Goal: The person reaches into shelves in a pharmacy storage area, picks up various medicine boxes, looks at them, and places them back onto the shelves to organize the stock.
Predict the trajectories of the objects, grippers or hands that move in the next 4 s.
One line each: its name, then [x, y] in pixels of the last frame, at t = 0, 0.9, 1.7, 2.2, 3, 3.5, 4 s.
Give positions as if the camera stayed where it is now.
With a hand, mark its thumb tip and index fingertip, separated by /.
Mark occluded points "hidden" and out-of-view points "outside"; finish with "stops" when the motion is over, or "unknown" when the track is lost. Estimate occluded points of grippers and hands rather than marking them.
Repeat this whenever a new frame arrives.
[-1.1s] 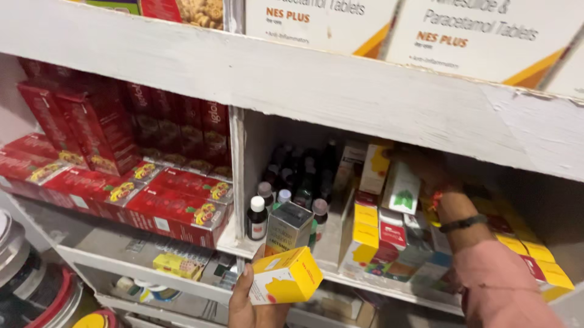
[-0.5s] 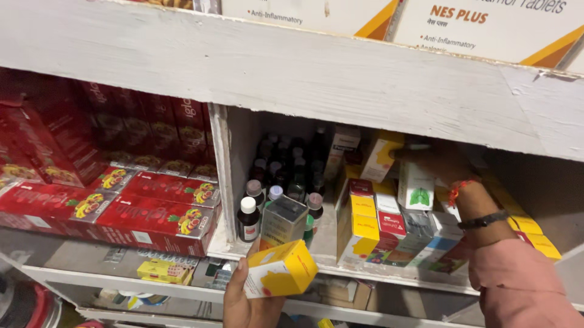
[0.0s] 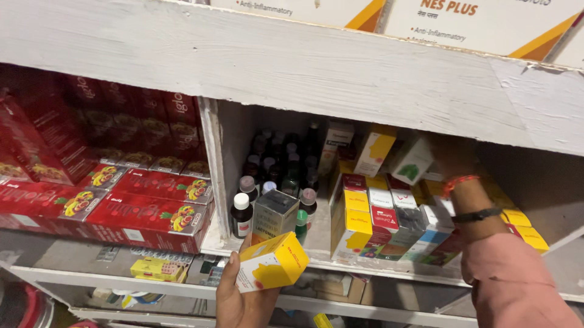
white box with green leaf print: [413, 160] [398, 157] [412, 153] [412, 153] [412, 153] [412, 153] hidden
silver-grey lactulose box: [274, 217] [292, 222] [339, 218] [382, 170] [379, 163] stops
yellow and white medicine box: [272, 263] [288, 270] [335, 278] [302, 271] [325, 250] [421, 184] [411, 172]
left hand: [231, 256]/[257, 232] [249, 257]/[272, 238] [297, 256]/[321, 230] [262, 253]/[292, 241] [282, 237]/[310, 229] [318, 258]/[336, 253] [266, 260]/[290, 257]
right hand: [414, 130]/[439, 109] [393, 183]/[397, 162] [341, 228]/[346, 189] [389, 171]/[390, 145] [351, 303]/[351, 215] [424, 189]/[442, 158] [409, 193]/[430, 179]

